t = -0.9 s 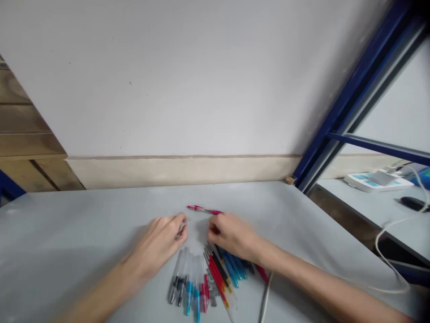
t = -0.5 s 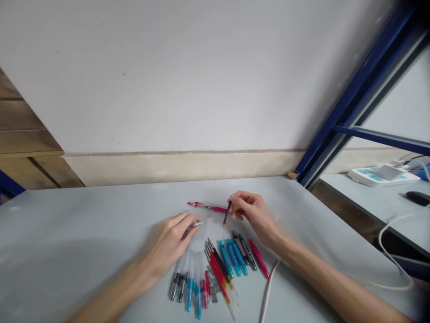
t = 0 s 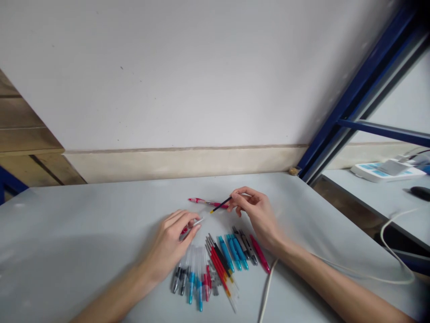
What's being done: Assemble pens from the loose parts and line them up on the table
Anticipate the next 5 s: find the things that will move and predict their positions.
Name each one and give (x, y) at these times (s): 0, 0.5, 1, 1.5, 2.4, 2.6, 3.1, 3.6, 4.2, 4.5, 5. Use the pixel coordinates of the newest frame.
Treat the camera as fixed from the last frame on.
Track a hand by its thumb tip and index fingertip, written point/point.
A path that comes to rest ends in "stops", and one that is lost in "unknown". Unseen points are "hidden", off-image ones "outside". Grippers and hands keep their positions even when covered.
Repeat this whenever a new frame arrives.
black ink refill: (220, 205) (205, 220) (205, 218) (197, 214) (195, 217) (195, 217) (196, 215) (197, 218) (195, 217) (195, 215) (194, 219)
black ink refill: (220, 257) (220, 257) (220, 257) hidden hidden hidden (231, 205) (223, 202) (226, 238) (223, 244) (220, 251)
left hand: (198, 225)/(200, 223) (197, 226)/(201, 224) (194, 222)/(202, 221) (191, 217)/(192, 225) (188, 219)/(196, 219) (188, 219)/(196, 219) (189, 217)/(196, 219) (192, 220)/(199, 221) (193, 219)/(197, 219) (191, 219)/(195, 219) (190, 221)/(196, 223)
right hand: (232, 193)/(232, 198) (217, 213)/(217, 222) (215, 212)/(222, 227) (219, 234)/(220, 237) (212, 231)/(214, 237) (212, 230)/(216, 237) (233, 189)/(234, 201) (232, 192)/(231, 200) (215, 215)/(223, 225) (212, 234)/(219, 240) (221, 223)/(220, 228)

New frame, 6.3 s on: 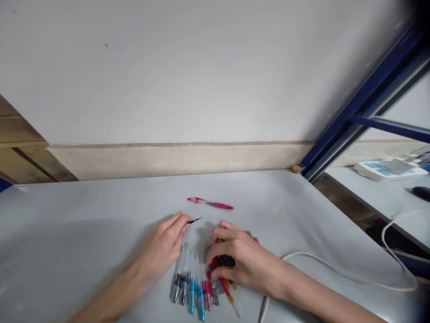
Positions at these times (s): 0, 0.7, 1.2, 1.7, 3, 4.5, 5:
clear pen barrel with pink end: hidden hidden hidden hidden (174, 239) (164, 225) (167, 228)
black ink refill: (193, 221) (194, 221) (194, 221) (194, 221) (206, 232) hidden hidden
pink pen grip section: (257, 241) (257, 241) (257, 241) (257, 241) hidden (259, 251) (249, 203)
small metal spring: hidden hidden (210, 268) (222, 218) (212, 233) hidden hidden
left hand: (186, 225)/(192, 229) (188, 225)/(193, 228) (187, 224)/(193, 229) (189, 226)/(194, 227) (209, 240)/(209, 235) (202, 220)/(203, 223) (204, 224)/(206, 226)
right hand: (209, 280)/(207, 269) (213, 271)/(209, 270) (212, 268)/(214, 272) (226, 215)/(227, 209) (214, 234)/(210, 226) (264, 272)/(247, 233) (252, 182)/(249, 209)

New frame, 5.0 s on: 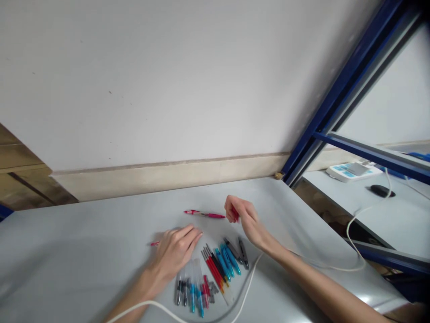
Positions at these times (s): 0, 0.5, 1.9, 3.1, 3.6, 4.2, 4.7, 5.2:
clear pen barrel with pink end: (168, 240) (167, 241) (166, 245) (172, 240) (177, 241) (196, 231) (191, 229) (189, 229)
pink pen grip section: (234, 214) (233, 217) hidden (206, 228) (213, 242) (209, 226) (209, 225) (213, 221)
left hand: (200, 234)/(202, 236) (199, 234)/(203, 233) (197, 237)/(200, 235) (198, 233)/(202, 231) (201, 242)/(216, 221) (197, 233)/(203, 220) (191, 229)/(196, 228) (193, 228)/(198, 218)
right hand: (235, 197)/(235, 219) (225, 211)/(226, 220) outside (211, 222)/(209, 227) (209, 241)/(204, 244) (216, 221)/(212, 228) (213, 222)/(214, 230) (220, 216)/(219, 223)

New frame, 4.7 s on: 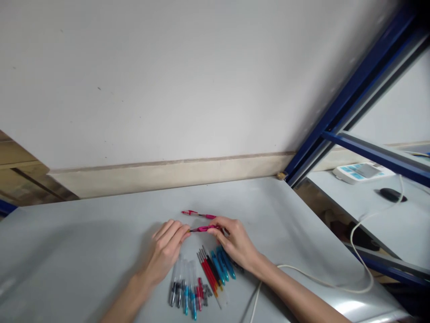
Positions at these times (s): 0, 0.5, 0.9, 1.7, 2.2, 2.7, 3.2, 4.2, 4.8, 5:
clear pen barrel with pink end: (186, 232) (184, 231) (186, 227) (186, 231) (188, 233) (187, 225) (190, 221) stops
black ink refill: (193, 231) (199, 226) (202, 225) (202, 227) (204, 228) (203, 226) hidden hidden hidden hidden
black ink refill: (211, 264) (211, 264) (211, 264) (211, 264) (211, 264) (211, 264) hidden hidden (230, 228) (235, 223)
pink pen grip section: (205, 229) (209, 224) (211, 224) (210, 225) (212, 226) (212, 227) (213, 222) stops
clear pen barrel with black end: (174, 285) (174, 285) (174, 285) (174, 285) (174, 285) (174, 285) (174, 285) (171, 259) (187, 236) (193, 228)
left hand: (186, 233)/(191, 231) (188, 232)/(194, 221) (189, 227)/(189, 232) (190, 231)/(190, 235) (192, 232)/(193, 232) (185, 224)/(188, 222) (179, 240)/(180, 238) (174, 248)/(170, 251) (193, 222)/(192, 221) (194, 227)/(196, 224)
right hand: (209, 227)/(210, 234) (217, 221)/(215, 227) (216, 219)/(220, 230) (215, 223)/(214, 229) (216, 223)/(219, 232) (215, 229)/(219, 229) (210, 242)/(212, 247) (202, 251)/(205, 246) (225, 209)/(226, 216) (229, 204)/(229, 212)

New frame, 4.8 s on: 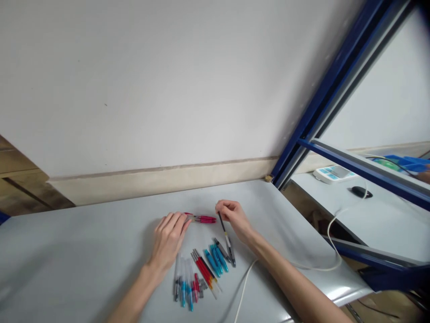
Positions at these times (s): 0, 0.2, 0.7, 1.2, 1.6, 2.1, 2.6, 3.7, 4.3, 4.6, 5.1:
black ink refill: (222, 224) (227, 220) (214, 220) (209, 215) (198, 223) (196, 226) (198, 227) hidden hidden hidden (190, 226)
clear pen barrel with black end: (184, 234) (189, 226) (189, 229) (189, 231) (187, 233) (189, 231) (190, 231) hidden hidden hidden hidden
small metal spring: hidden hidden hidden hidden hidden hidden hidden hidden hidden (203, 283) (203, 234)
left hand: (189, 221)/(188, 220) (190, 225)/(191, 223) (192, 228)/(195, 227) (193, 230)/(195, 227) (194, 228)/(196, 225) (194, 229)/(197, 226) (194, 231)/(196, 228) (186, 225)/(190, 220) (187, 226)/(191, 223) stops
right hand: (217, 207)/(218, 214) (221, 203)/(221, 210) (217, 205)/(217, 212) (218, 204)/(216, 209) (209, 216)/(206, 217) (205, 222)/(202, 222) (203, 225)/(204, 228) (202, 261)/(200, 259) (203, 292)/(201, 283) (203, 288)/(201, 284) (203, 235)/(204, 230)

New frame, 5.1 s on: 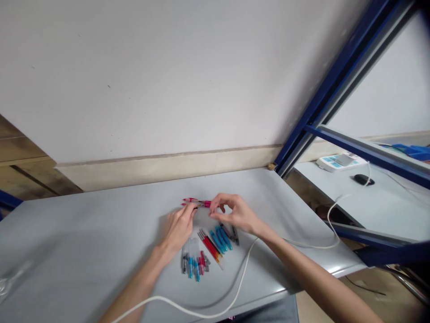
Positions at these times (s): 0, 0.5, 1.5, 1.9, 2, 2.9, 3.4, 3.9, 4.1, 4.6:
small metal spring: (210, 214) (206, 206) (206, 214) (207, 210) (206, 210) hidden hidden hidden hidden hidden
left hand: (194, 211)/(199, 209) (197, 213)/(201, 212) (206, 218)/(203, 224) (202, 215)/(205, 213) (201, 215)/(204, 212) stops
right hand: (210, 215)/(210, 212) (209, 204)/(210, 203) (207, 212)/(216, 225) (209, 207)/(215, 223) (209, 208)/(214, 221) (209, 272)/(209, 260) (209, 218)/(207, 212) (205, 259)/(203, 248) (208, 270)/(202, 261) (224, 235)/(216, 221)

